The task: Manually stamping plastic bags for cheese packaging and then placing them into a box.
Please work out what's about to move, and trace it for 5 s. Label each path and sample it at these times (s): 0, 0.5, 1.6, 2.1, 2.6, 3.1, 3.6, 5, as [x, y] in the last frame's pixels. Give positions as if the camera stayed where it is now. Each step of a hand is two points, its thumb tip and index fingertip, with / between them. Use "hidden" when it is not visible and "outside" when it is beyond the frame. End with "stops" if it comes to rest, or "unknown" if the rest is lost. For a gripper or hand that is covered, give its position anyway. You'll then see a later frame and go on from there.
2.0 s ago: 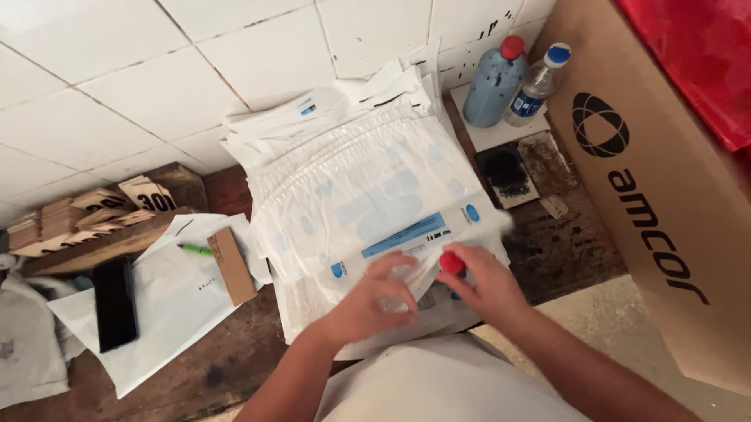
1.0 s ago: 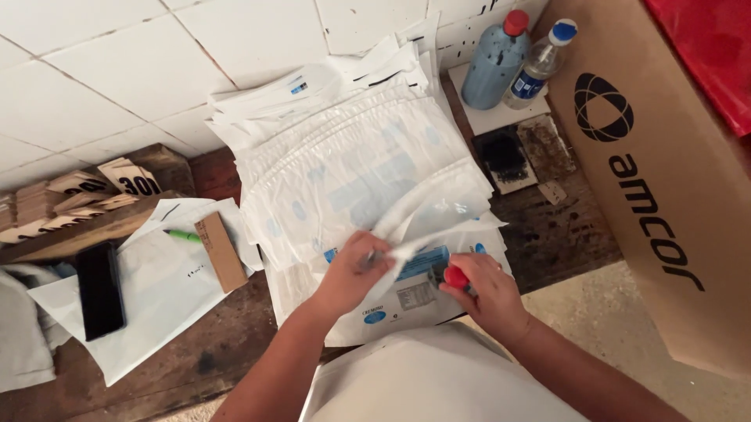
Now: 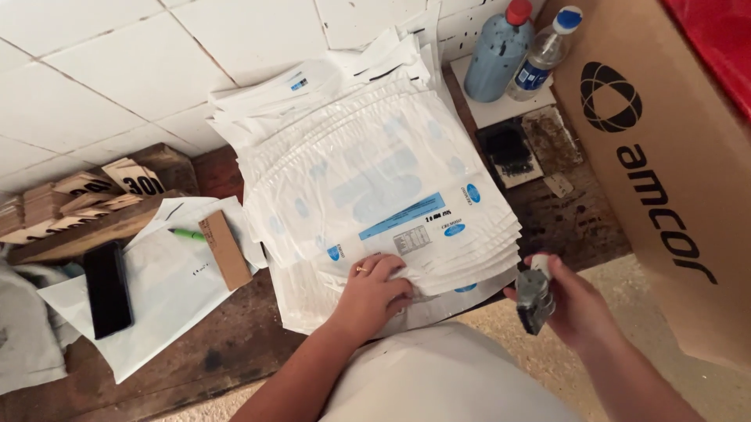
date stamp with red knob: [534, 293] [516, 295] [537, 131] [514, 123] [462, 210] [431, 233] [503, 225] [443, 258]
left hand: [409, 297]/[406, 297] [424, 327]/[418, 292] [409, 277]/[421, 263] [394, 305]/[396, 275] [398, 297]/[400, 270] [395, 299]/[399, 269] [379, 269]/[385, 264] [390, 278]/[394, 279]
right hand: [549, 262]/[528, 269] [526, 256]/[495, 264] [546, 142]/[556, 113] [521, 122]/[525, 101] [465, 220]/[468, 186] [428, 246]/[433, 217] [524, 226]/[532, 196] [436, 269]/[444, 244]

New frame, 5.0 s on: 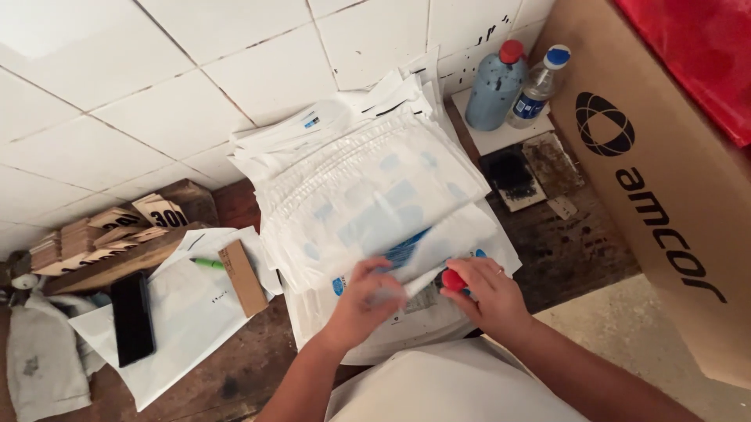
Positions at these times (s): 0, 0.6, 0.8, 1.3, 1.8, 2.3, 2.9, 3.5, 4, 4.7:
date stamp with red knob: [449, 280] [516, 254] [479, 276] [476, 228] [478, 264] [440, 230] [499, 228] [446, 267] [475, 200] [512, 157]
left hand: [399, 301]/[403, 302] [401, 296]/[398, 297] [382, 273]/[372, 290] [409, 326]/[413, 304] [383, 270]/[379, 273] [376, 249]/[370, 248] [403, 297]/[398, 291] [375, 249]/[374, 250] [397, 311]/[389, 307] [365, 255]/[366, 247]
right hand: [443, 292]/[450, 267] [537, 254]/[538, 229] [489, 285]/[488, 257] [492, 225]/[489, 203] [485, 274]/[489, 240] [440, 233]/[444, 206] [524, 221]/[528, 200] [449, 276]/[451, 248] [485, 200]/[486, 172] [520, 157]/[522, 135]

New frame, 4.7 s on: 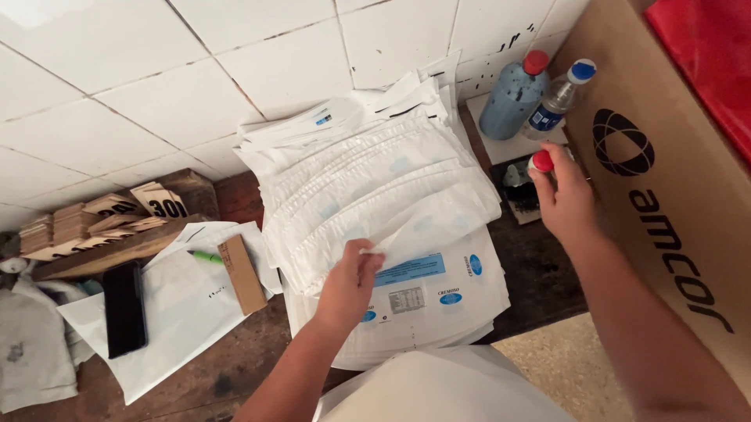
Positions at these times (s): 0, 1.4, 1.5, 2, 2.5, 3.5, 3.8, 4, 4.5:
date stamp with red knob: [527, 170] [463, 291] [451, 296] [468, 261] [511, 291] [482, 235] [507, 258] [482, 278] [436, 236]
left hand: [371, 260]/[372, 251] [384, 280]/[382, 281] [381, 273]/[380, 272] [394, 341]/[406, 315] [392, 292]/[388, 290] [390, 304]/[387, 288] [389, 290]/[387, 291] [378, 268]/[377, 273] [410, 304]/[410, 292]
right hand: [536, 171]/[539, 148] [470, 302]/[473, 272] [452, 311]/[458, 281] [487, 256]/[491, 230] [540, 294]/[540, 263] [505, 229]/[508, 202] [532, 254]/[532, 229] [498, 281]/[498, 254] [438, 244]/[440, 214]

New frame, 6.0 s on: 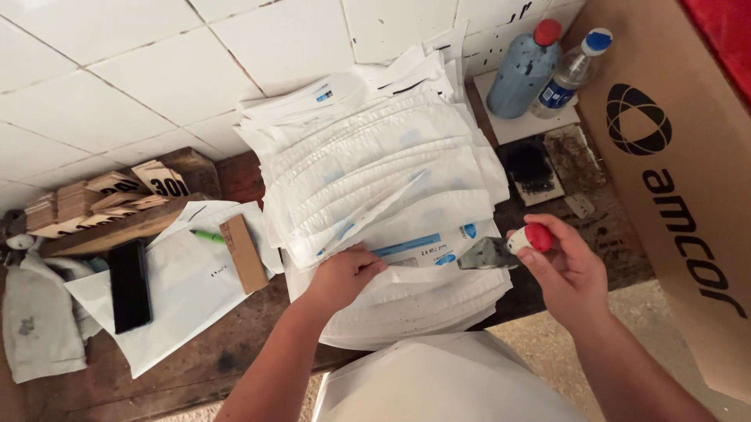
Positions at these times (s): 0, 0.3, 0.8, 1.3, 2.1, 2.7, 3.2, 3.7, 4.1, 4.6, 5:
date stamp with red knob: [505, 247] [502, 253] [433, 233] [555, 148] [546, 132] [440, 248] [490, 247] [431, 256] [500, 236] [511, 270] [433, 263]
left hand: [382, 266]/[380, 268] [375, 255]/[371, 259] [404, 292]/[406, 250] [380, 310]/[382, 265] [356, 235]/[350, 233] [364, 315]/[377, 278] [356, 262]/[353, 261] [399, 297]/[406, 295] [386, 296]/[385, 296] [372, 266]/[372, 264] [409, 307]/[419, 283]
right hand: [524, 253]/[531, 221] [522, 261]/[531, 228] [427, 239]/[431, 210] [561, 149]/[578, 117] [553, 132]/[571, 104] [435, 258]/[437, 233] [510, 249]/[515, 216] [425, 266]/[428, 250] [519, 231]/[528, 201] [526, 278]/[540, 240] [429, 273]/[433, 246]

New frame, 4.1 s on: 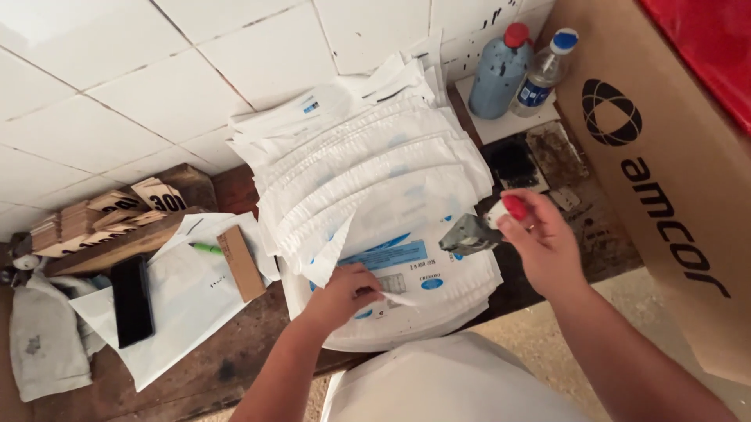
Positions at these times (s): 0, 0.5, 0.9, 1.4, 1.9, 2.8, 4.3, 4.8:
date stamp with red knob: [483, 227] [496, 260] [422, 258] [483, 240] [425, 264] [513, 143] [433, 239] [511, 248]
left hand: [380, 294]/[379, 294] [364, 265]/[366, 263] [401, 303]/[410, 278] [375, 291]/[373, 289] [399, 282]/[393, 271] [340, 251]/[332, 235] [371, 315]/[371, 307] [353, 275]/[355, 281]
right hand: [501, 221]/[508, 192] [511, 267]/[522, 228] [419, 268]/[420, 242] [503, 233]/[508, 206] [422, 275]/[423, 250] [517, 143]/[529, 113] [436, 243]/[442, 216] [540, 253]/[538, 221]

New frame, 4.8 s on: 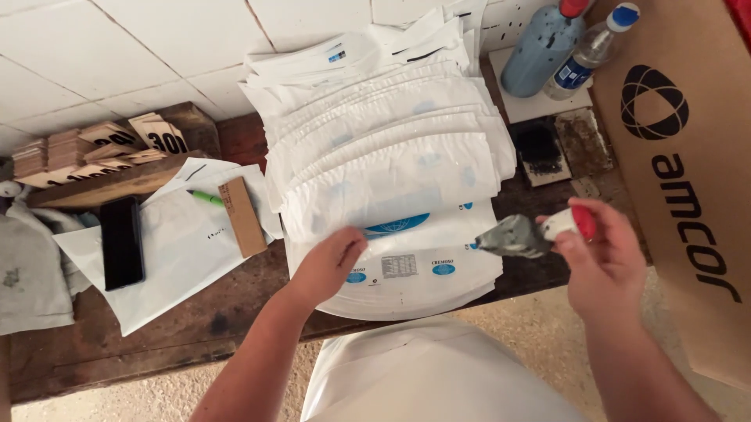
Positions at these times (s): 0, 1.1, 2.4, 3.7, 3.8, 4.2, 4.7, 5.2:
date stamp with red knob: [534, 233] [560, 133] [451, 239] [438, 251] [464, 227] [570, 150] [564, 128] [553, 115]
left hand: [361, 244]/[362, 250] [378, 274]/[376, 277] [386, 265]/[390, 212] [372, 268]/[382, 269] [366, 273]/[383, 278] [381, 313]/[391, 276] [385, 325]/[389, 290] [385, 295]/[383, 295]
right hand: [563, 242]/[568, 208] [577, 140]/[591, 108] [451, 253]/[459, 220] [435, 266]/[440, 235] [476, 229]/[486, 197] [598, 157]/[611, 126] [576, 132]/[585, 98] [559, 120]/[566, 89]

